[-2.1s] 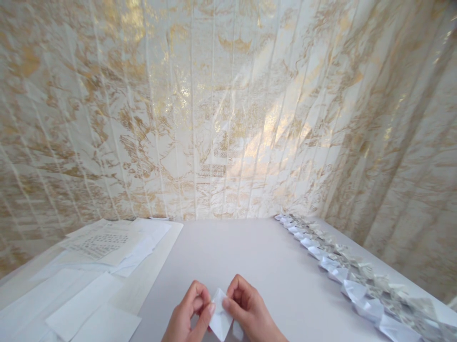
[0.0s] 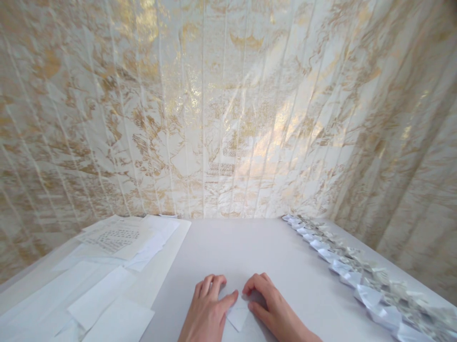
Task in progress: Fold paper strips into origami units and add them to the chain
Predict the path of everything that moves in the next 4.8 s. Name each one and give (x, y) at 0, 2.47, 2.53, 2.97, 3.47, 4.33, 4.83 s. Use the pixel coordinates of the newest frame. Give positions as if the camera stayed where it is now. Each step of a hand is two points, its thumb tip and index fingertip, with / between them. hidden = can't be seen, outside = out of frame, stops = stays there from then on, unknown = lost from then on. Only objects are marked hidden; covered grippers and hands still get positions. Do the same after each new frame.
white origami paper boat: (239, 313) (245, 305) (246, 307) (244, 312) (243, 314) (239, 317) (246, 318)
right hand: (257, 307)/(243, 302) (247, 307)/(252, 319) (251, 306)/(255, 318) (249, 315)/(250, 323) (258, 305)/(256, 310) (245, 312)/(245, 313) (251, 308)/(247, 311)

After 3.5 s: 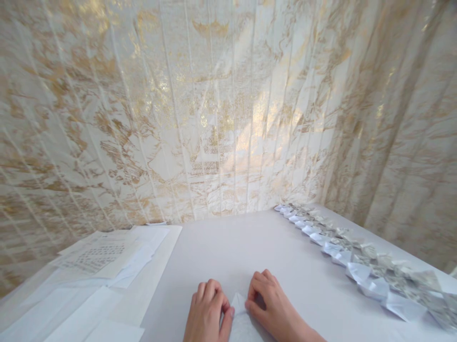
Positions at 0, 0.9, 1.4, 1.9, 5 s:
white origami paper boat: (239, 314) (236, 318) (242, 318) (242, 309) (238, 302)
left hand: (225, 308)/(227, 315) (223, 313)/(232, 300) unknown
right hand: (254, 302)/(252, 308) (240, 312)/(241, 313) (246, 306)/(243, 309) (251, 314)/(238, 299) (235, 282)/(241, 296)

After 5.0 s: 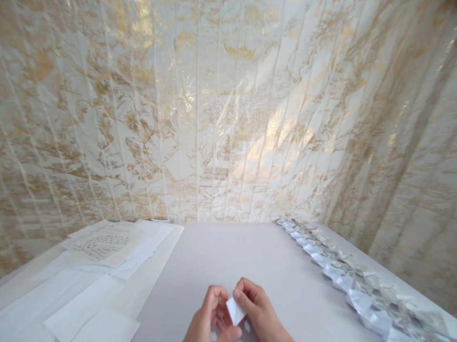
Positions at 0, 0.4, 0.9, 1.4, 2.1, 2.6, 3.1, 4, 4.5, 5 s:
white origami paper boat: (235, 310) (230, 307) (229, 307) (227, 313) (229, 294) (218, 295) (222, 307) (224, 306) (227, 305) (227, 299)
left hand: (239, 326)/(231, 305) (225, 312)/(227, 302) (226, 306)/(220, 318) (226, 303)/(217, 315) (226, 300)/(223, 310) (217, 288)/(213, 314) (222, 298)/(218, 317) (229, 304)/(225, 324) (227, 302)/(225, 329) (227, 298)/(220, 324)
right hand: (234, 289)/(238, 305) (238, 289)/(228, 289) (230, 305)/(231, 314) (231, 303)/(233, 310) (229, 298)/(235, 305) (228, 320)/(219, 293) (223, 320)/(218, 317) (229, 301)/(232, 309) (231, 301)/(232, 308) (230, 301)/(228, 305)

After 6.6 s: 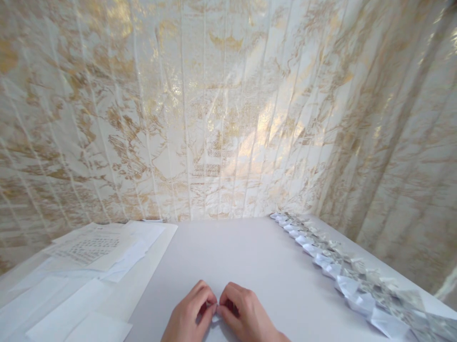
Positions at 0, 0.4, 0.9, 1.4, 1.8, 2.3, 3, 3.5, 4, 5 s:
white origami paper boat: (216, 312) (218, 301) (219, 288) (219, 294) (222, 297) (220, 296) (218, 300) (220, 299) (219, 302) (219, 297)
left hand: (213, 304)/(213, 314) (213, 290)/(211, 304) (206, 283)/(206, 293) (211, 288)/(211, 284) (223, 299)/(219, 301) (221, 296)/(217, 313) (207, 300)/(216, 295) (208, 298)/(214, 301) (201, 309)/(214, 296) (211, 298)/(213, 292)
right hand: (223, 311)/(223, 315) (226, 297)/(225, 302) (235, 271)/(235, 282) (219, 304)/(221, 282) (222, 297)/(219, 287) (222, 295)/(220, 289) (228, 296)/(225, 285) (236, 295)/(227, 279) (237, 305)/(224, 282) (231, 299)/(222, 280)

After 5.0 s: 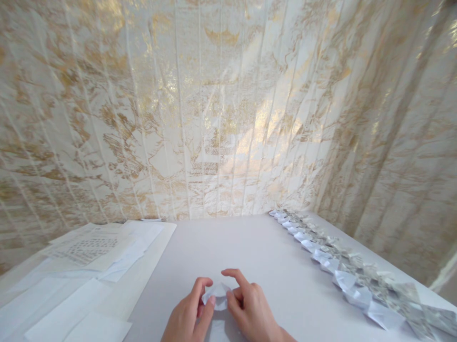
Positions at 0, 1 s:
left hand: (210, 295)/(212, 290) (201, 300)/(208, 288)
right hand: (230, 296)/(221, 278) (231, 306)/(222, 272)

